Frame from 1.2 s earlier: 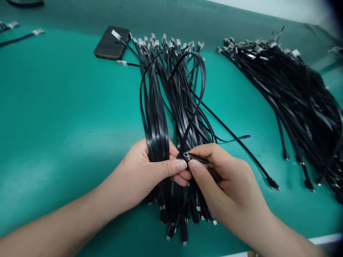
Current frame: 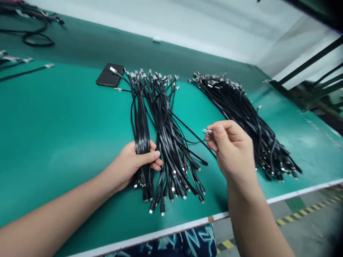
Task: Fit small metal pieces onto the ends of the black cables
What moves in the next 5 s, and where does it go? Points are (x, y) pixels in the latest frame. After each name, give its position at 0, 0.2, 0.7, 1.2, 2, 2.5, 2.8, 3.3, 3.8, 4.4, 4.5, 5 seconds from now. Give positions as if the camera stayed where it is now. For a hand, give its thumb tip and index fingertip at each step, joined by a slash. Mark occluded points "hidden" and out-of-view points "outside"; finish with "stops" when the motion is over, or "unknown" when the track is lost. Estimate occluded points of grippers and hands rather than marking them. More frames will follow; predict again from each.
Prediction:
small metal clippers: (208, 133) (240, 179) (228, 207) (226, 188) (173, 137) (172, 149) (170, 153) (168, 156) (167, 156) (168, 157) (168, 157) (171, 150)
flat black USB cable: (166, 100) (165, 98) (149, 106) (140, 110) (146, 103) (160, 98) (161, 99) (162, 101) (165, 101) (167, 103) stops
left hand: (165, 152)/(155, 150) (164, 152)/(155, 148) (162, 152)/(159, 146) (166, 156)/(159, 152) (166, 156)/(157, 155) (164, 157)/(158, 154) (164, 157)/(160, 156) (165, 157)/(162, 158) (163, 157)/(160, 156) (163, 159)/(158, 157) stops
right hand: (214, 126)/(209, 132) (246, 165)/(241, 168) (228, 191)/(222, 196) (235, 183)/(231, 186) (173, 143)/(168, 137) (175, 151)/(168, 152) (173, 156)/(169, 154) (172, 159)/(168, 160) (170, 159)/(165, 157) (172, 161)/(164, 160) (172, 161)/(164, 160) unknown

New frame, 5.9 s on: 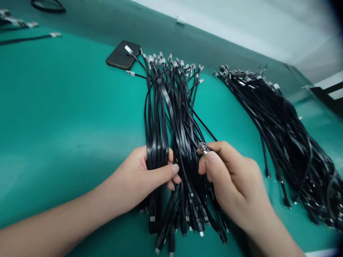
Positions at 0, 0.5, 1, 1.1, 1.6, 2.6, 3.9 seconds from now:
small metal clippers: (204, 149) (202, 171) (204, 172) (206, 172) (164, 198) (197, 159) (189, 164)
flat black USB cable: (163, 89) (161, 103) hidden hidden hidden hidden hidden
flat black USB cable: hidden hidden hidden hidden (181, 128) (194, 99) (215, 105)
left hand: (181, 166)/(174, 169) (188, 170)/(172, 167) (179, 165)/(177, 162) (176, 164)/(177, 159) (182, 165)/(171, 159) (188, 172)/(175, 168) (183, 169)/(166, 163)
right hand: (204, 152)/(198, 158) (199, 175)/(187, 180) (204, 168)/(207, 183) (209, 169)/(210, 182) (172, 192)/(179, 214) (197, 159)/(192, 169) (187, 166)/(182, 173)

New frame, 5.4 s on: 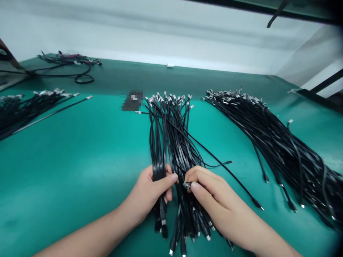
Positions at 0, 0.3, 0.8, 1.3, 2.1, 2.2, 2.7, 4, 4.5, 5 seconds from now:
small metal clippers: (188, 186) (179, 202) (196, 162) (196, 169) (188, 179) (188, 179) (187, 179) (190, 180) (188, 184) (194, 177)
bunch of flat black cables: (159, 158) (158, 158) (166, 159) (166, 162) (164, 162) (163, 161) (164, 162) stops
flat black USB cable: hidden (174, 155) (197, 131) (178, 136) (174, 137) (174, 137) (175, 137) (171, 140) stops
left hand: (179, 173)/(172, 178) (179, 173)/(173, 176) (187, 190)/(179, 185) (184, 186)/(180, 184) (182, 181)/(184, 175) (182, 182)/(185, 175) (183, 182)/(186, 175) (186, 187)/(174, 191) (185, 188)/(173, 192) (189, 191)/(174, 190)
right hand: (189, 182)/(187, 195) (180, 194)/(187, 212) (198, 162)/(192, 169) (195, 169)/(192, 175) (187, 179)/(188, 190) (187, 180)/(189, 192) (186, 180)/(187, 191) (189, 182)/(188, 188) (189, 185)/(185, 193) (193, 179)/(191, 181)

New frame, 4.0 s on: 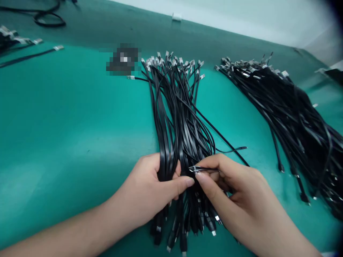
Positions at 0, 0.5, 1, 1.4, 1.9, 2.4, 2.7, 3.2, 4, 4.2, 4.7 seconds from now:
small metal clippers: (199, 169) (195, 173) (208, 167) (207, 171) (200, 177) (185, 192) (203, 158) (201, 163) (196, 170) (196, 171) (206, 163)
bunch of flat black cables: (167, 144) (167, 144) (168, 143) (164, 142) (156, 139) (158, 138) (166, 138) (164, 141) stops
flat black USB cable: (176, 114) (175, 117) (174, 115) (177, 132) hidden hidden hidden hidden hidden hidden hidden
flat black USB cable: hidden hidden hidden hidden hidden (182, 132) (228, 92) (192, 93) (194, 80) (185, 82) (161, 86)
left hand: (192, 177)/(176, 180) (191, 178)/(175, 181) (196, 182)/(176, 179) (187, 170)/(191, 162) (189, 168)/(182, 156) (194, 175)/(177, 165) (197, 180)/(187, 169) (192, 178)/(182, 172) (190, 174)/(183, 171) (190, 176)/(188, 173) (192, 176)/(190, 171)
right hand: (199, 171)/(195, 179) (197, 175)/(191, 184) (206, 169)/(202, 172) (207, 171)/(200, 174) (200, 174)/(194, 184) (191, 188)/(185, 194) (205, 158)/(198, 159) (204, 161)/(198, 166) (199, 171)/(190, 179) (199, 170)/(191, 182) (206, 164)/(199, 170)

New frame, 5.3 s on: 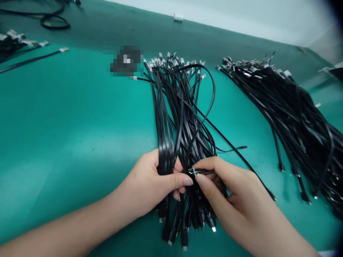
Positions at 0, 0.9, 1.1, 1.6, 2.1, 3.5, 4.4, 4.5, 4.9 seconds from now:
small metal clippers: (197, 171) (196, 173) (196, 173) (210, 156) (231, 162) (198, 163) (197, 166) (197, 166) (199, 164)
flat black USB cable: (212, 77) (214, 83) (214, 83) (214, 81) (181, 133) hidden hidden hidden hidden
left hand: (200, 182)/(181, 174) (202, 185)/(180, 176) (201, 183)/(180, 175) (198, 181)/(180, 176) (187, 170)/(191, 163) (191, 170)/(183, 168) (192, 173)/(182, 166) (192, 174)/(183, 167) (195, 174)/(185, 166)
right hand: (198, 173)/(190, 176) (198, 173)/(193, 187) (198, 173)/(195, 187) (208, 159)/(204, 160) (230, 164)/(222, 156) (201, 161)/(193, 164) (198, 166)/(190, 169) (199, 166)/(191, 171) (201, 164)/(193, 167)

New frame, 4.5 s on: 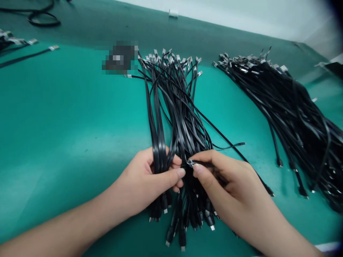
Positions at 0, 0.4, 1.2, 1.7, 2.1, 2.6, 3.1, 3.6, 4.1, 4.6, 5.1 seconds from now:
small metal clippers: (194, 164) (196, 162) (193, 167) (193, 167) (201, 157) (197, 163) (191, 168) (189, 168) (188, 168) (198, 171) (193, 173)
flat black USB cable: (177, 118) (177, 118) (177, 117) (177, 117) (176, 117) (175, 118) (178, 118) (178, 119) (179, 118) (176, 130) hidden
left hand: (189, 173)/(179, 165) (191, 172)/(181, 164) (187, 170)/(181, 163) (188, 173)/(183, 165) (186, 169)/(187, 167) (197, 178)/(179, 173) (198, 181)/(175, 172) (197, 181)/(175, 173) (197, 180)/(175, 172) (183, 174)/(182, 179) (191, 168)/(178, 165)
right hand: (195, 164)/(188, 169) (197, 162)/(190, 166) (194, 165)/(187, 173) (196, 165)/(187, 173) (204, 158)/(196, 162) (201, 161)/(192, 166) (194, 167)/(183, 167) (194, 169)/(181, 169) (193, 165)/(181, 172) (204, 171)/(190, 168) (198, 170)/(190, 179)

